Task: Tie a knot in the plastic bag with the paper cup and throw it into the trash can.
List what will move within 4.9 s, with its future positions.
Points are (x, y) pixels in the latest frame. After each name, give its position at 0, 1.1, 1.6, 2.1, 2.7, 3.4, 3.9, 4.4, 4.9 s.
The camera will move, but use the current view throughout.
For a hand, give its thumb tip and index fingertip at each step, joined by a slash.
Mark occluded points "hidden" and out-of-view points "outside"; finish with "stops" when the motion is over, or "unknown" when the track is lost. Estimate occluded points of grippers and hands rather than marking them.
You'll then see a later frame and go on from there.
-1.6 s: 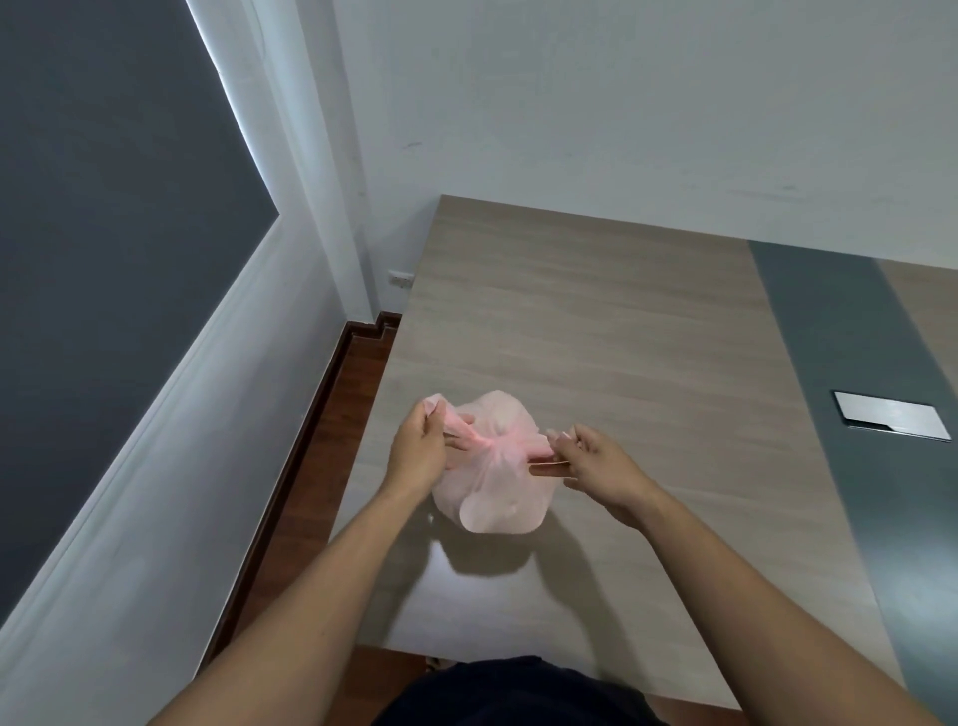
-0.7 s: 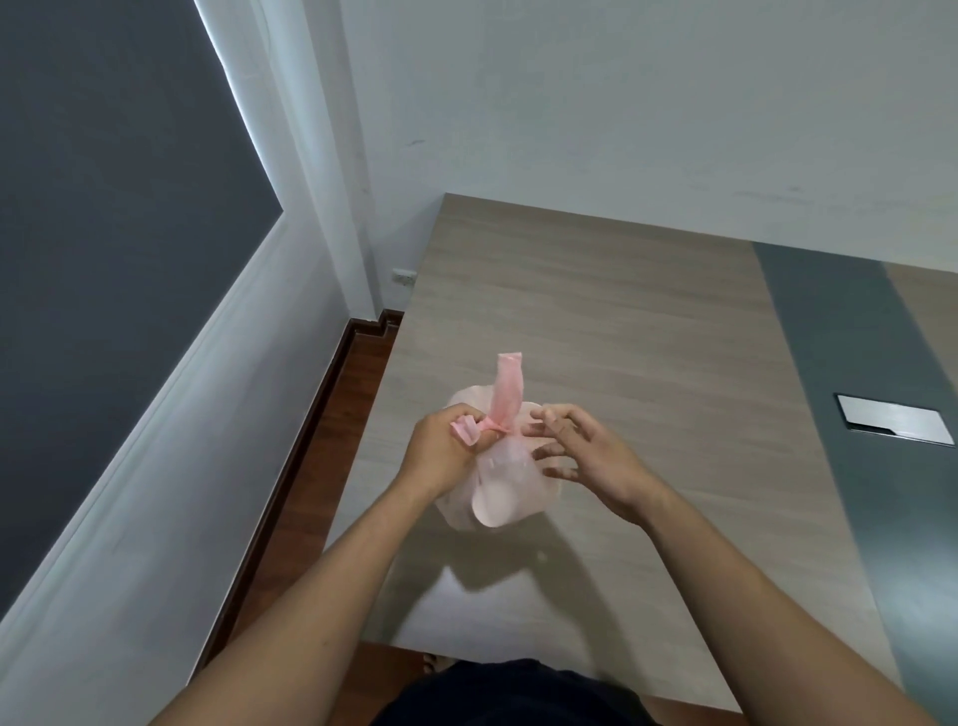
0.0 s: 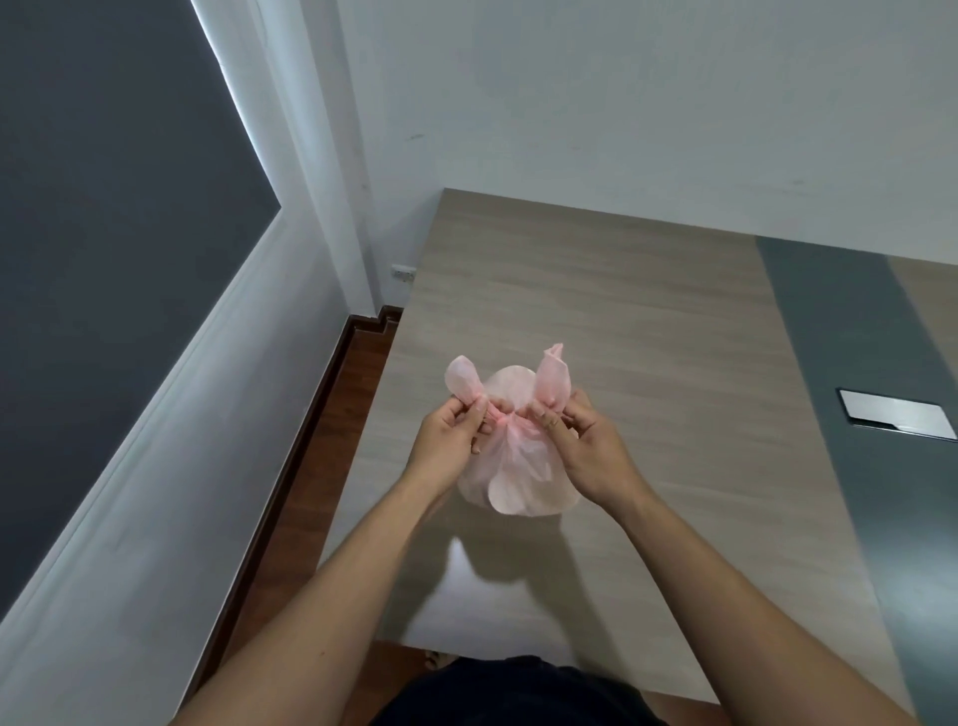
pink plastic bag: (516, 449) (506, 492) (512, 487) (500, 488) (487, 489) (490, 484) (497, 489) (504, 512) (493, 554)
left hand: (482, 402)/(501, 410) (501, 417)/(485, 425) (507, 415)/(499, 422) (491, 407)/(485, 417) (483, 420)/(480, 436) (444, 445)/(438, 460) (500, 493)/(496, 475) (509, 487)/(508, 481) (491, 531)/(492, 531)
right hand: (538, 406)/(523, 408) (501, 415)/(500, 439) (518, 420)/(525, 425) (505, 463)/(505, 457) (506, 432)/(513, 441) (530, 447)/(543, 458) (546, 470)/(519, 464) (520, 490)/(521, 495) (513, 528)/(517, 541)

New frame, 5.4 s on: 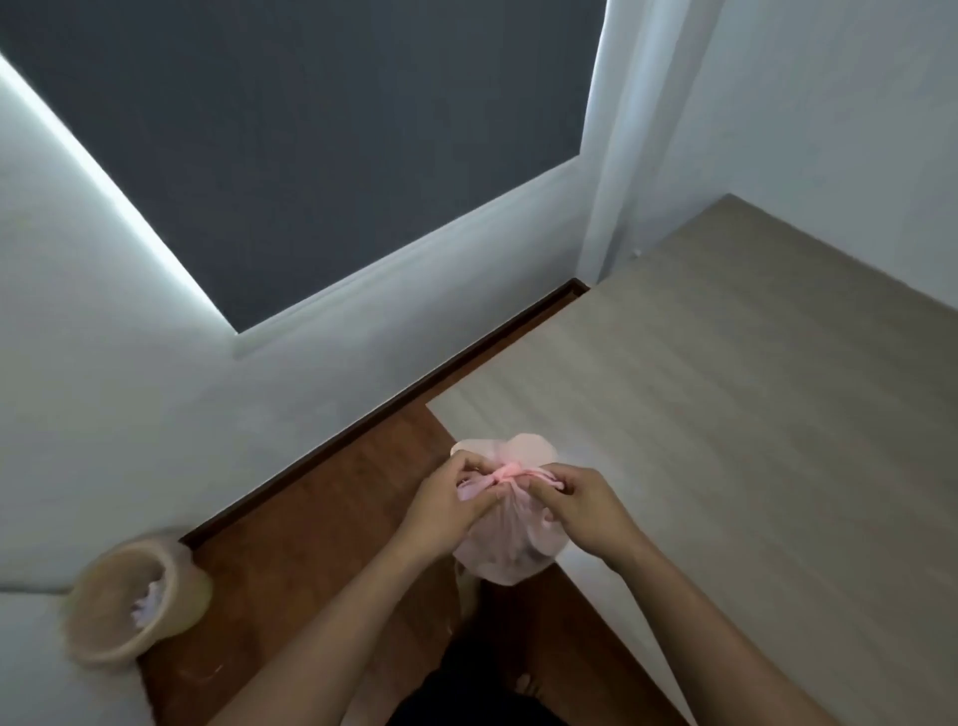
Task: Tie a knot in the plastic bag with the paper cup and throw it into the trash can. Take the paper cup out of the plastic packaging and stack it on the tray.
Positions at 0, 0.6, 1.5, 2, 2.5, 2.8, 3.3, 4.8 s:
pink plastic bag: (509, 509) (340, 562) (153, 573) (184, 548) (239, 549) (249, 542) (232, 560) (232, 560)
left hand: (505, 488)/(494, 475) (251, 590)/(249, 586) (5, 598)/outside (75, 554)/(75, 546) (163, 552)/(168, 547) (186, 553)/(195, 542) (149, 550)/(156, 539) outside
right hand: (524, 478)/(527, 496) (271, 567)/(274, 579) (45, 571)/(49, 581) (103, 539)/(108, 547) (186, 534)/(183, 545) (205, 531)/(208, 542) (174, 527)/(175, 530) outside

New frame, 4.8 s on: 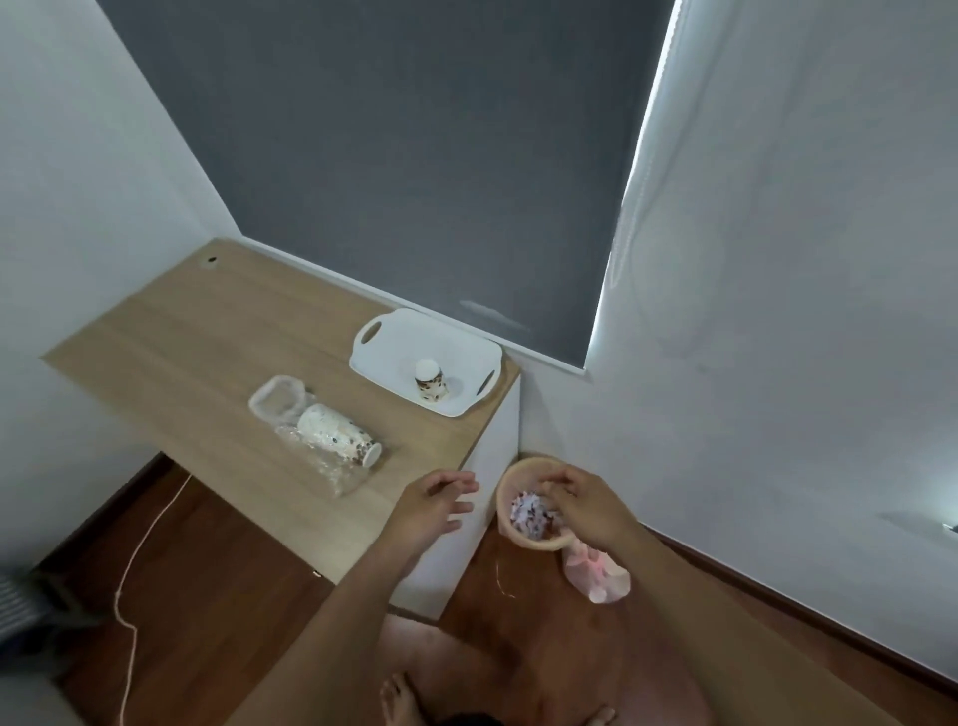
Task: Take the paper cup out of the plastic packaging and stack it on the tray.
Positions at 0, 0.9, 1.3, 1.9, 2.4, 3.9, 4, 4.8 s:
clear plastic cup sleeve: (314, 431) (314, 431) (314, 431) (339, 445) (331, 446) (364, 423) stops
short stack of patterned paper cups: (316, 424) (316, 424) (316, 424) (324, 427) (320, 434) (338, 383) (337, 383) (328, 391)
tall stack of patterned paper cups: (350, 443) (350, 443) (350, 443) (360, 448) (353, 464) (369, 434) stops
left hand: (461, 479)/(474, 479) (254, 451)/(263, 446) (229, 406)/(234, 405) (277, 391)/(264, 397) (258, 377)/(275, 394) (311, 375)/(304, 351) (313, 372)/(305, 346) (292, 366)/(310, 374)
right hand: (554, 491)/(540, 486) (370, 438)/(370, 430) (334, 436)/(349, 428) (318, 442)/(352, 420) (310, 458)/(349, 431) (300, 406)/(365, 387) (301, 408)/(360, 394) (314, 421)/(364, 399)

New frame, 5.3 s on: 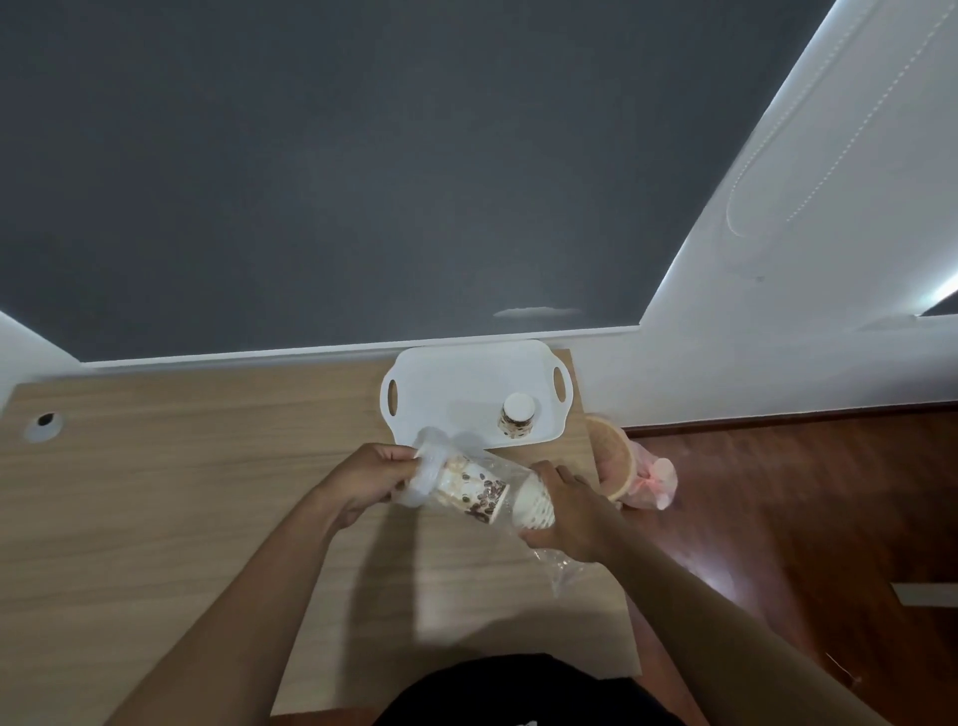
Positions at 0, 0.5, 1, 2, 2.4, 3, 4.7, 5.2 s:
clear plastic cup sleeve: (491, 494) (507, 503) (495, 519) (589, 481) (596, 473) (531, 456) (447, 477) (465, 453)
short stack of patterned paper cups: (465, 486) (410, 442) (437, 432) (515, 372) (512, 398) (481, 411) stops
tall stack of patterned paper cups: (537, 509) (555, 525) (539, 543) (625, 535) (626, 534) (583, 492) (498, 463) (426, 452)
left hand: (432, 466)/(435, 472) (392, 433)/(396, 439) (417, 436)/(413, 444) (530, 406)/(498, 374) (523, 425)/(502, 391) (434, 381)/(437, 373) (462, 482)/(456, 487) (396, 481)/(403, 476)
right hand: (517, 538)/(532, 470) (526, 545)/(553, 492) (517, 569)/(539, 507) (601, 531)/(598, 494) (599, 519)/(607, 491) (554, 501)/(567, 462) (514, 498)/(525, 450) (533, 465)/(545, 454)

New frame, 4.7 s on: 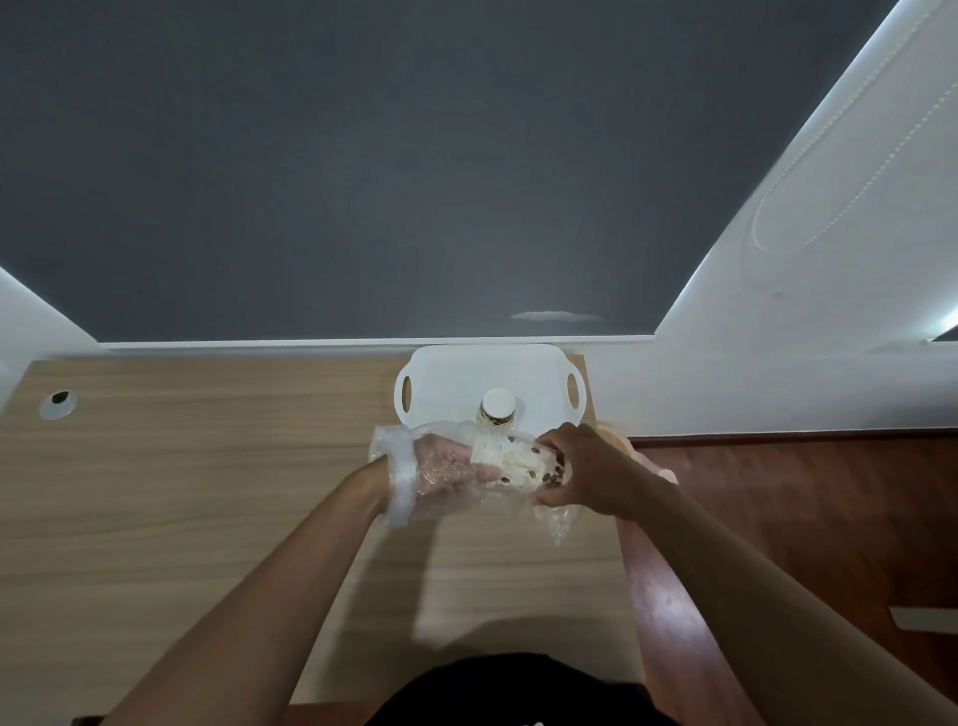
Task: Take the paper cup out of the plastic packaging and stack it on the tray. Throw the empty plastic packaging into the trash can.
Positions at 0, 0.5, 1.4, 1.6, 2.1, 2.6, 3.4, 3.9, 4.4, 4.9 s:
clear plastic cup sleeve: (467, 473) (483, 452) (562, 404) (572, 412) (595, 413) (591, 413) (615, 387) (643, 427) (691, 444) (679, 459)
tall stack of patterned paper cups: (518, 463) (449, 447) (426, 396) (438, 390) (475, 365) (510, 381) (496, 405) stops
left hand: (483, 479)/(478, 483) (420, 473)/(424, 470) (408, 401)/(407, 409) (423, 394)/(436, 399) (493, 382)/(477, 377) (522, 414)/(496, 369) (526, 355)/(495, 337) (611, 449)/(596, 451) (656, 441)/(645, 445) (644, 454)/(642, 457)
right hand: (532, 497)/(544, 451) (551, 467)/(562, 457) (604, 454)/(629, 476) (616, 463)/(633, 485) (629, 463)/(646, 484) (620, 457)/(632, 476) (635, 449)/(625, 455) (650, 458)/(640, 460) (732, 463)/(725, 455) (707, 466)/(701, 467)

